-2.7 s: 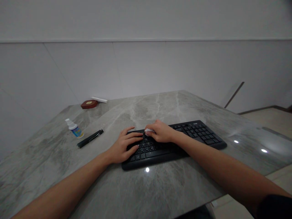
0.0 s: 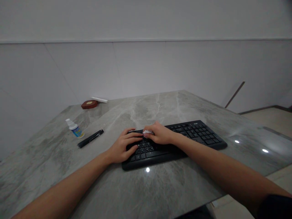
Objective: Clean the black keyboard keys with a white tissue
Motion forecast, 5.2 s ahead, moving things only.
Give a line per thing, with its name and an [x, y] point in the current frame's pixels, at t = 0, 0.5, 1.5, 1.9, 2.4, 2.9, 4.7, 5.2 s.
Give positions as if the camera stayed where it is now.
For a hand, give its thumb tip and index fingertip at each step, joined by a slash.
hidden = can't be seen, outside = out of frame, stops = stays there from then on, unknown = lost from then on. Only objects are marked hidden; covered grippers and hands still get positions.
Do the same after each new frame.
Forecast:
white tissue: [147, 132] [148, 132] [149, 134] [149, 134] [147, 133] [150, 126] [155, 116] hidden
left hand: [137, 146]/[144, 140] [137, 146]/[144, 140] [137, 146]/[144, 140] [137, 146]/[145, 141] [136, 146]/[144, 140] [136, 146]/[144, 140] [137, 147]/[144, 142] [145, 169]/[151, 144]
right hand: [145, 134]/[144, 135] [146, 135]/[145, 135] [147, 137]/[144, 137] [147, 138]/[144, 138] [146, 136]/[144, 136] [148, 128]/[147, 129] [154, 116]/[153, 116] unknown

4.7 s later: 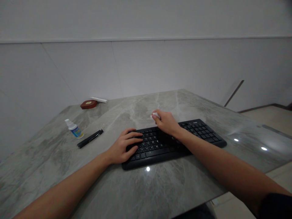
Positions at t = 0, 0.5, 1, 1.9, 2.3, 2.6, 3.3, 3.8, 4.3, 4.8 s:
white tissue: [155, 116] hidden hidden [141, 129] [141, 129] [141, 131] [145, 130] [145, 129] [145, 130] [142, 130]
black keyboard: [175, 142] [173, 140] [166, 139] stops
left hand: [137, 147]/[144, 142] [146, 169]/[151, 143] [140, 157]/[144, 142] [139, 139]/[141, 141] [136, 141]/[139, 143] [137, 141]/[140, 143] [138, 141]/[142, 137] [139, 142]/[143, 136] [139, 142]/[142, 136] [137, 140]/[140, 138]

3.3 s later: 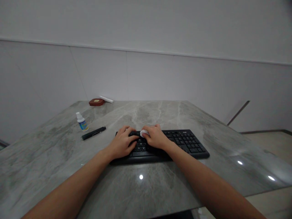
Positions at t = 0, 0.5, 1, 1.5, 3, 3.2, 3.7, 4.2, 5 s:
right hand: [143, 134]/[142, 133] [143, 133]/[143, 133] [142, 134]/[143, 134] [140, 134]/[140, 133] [141, 135]/[141, 134] [141, 136]/[140, 134] [145, 137]/[139, 136] [140, 133]/[136, 125] [142, 135]/[138, 132]

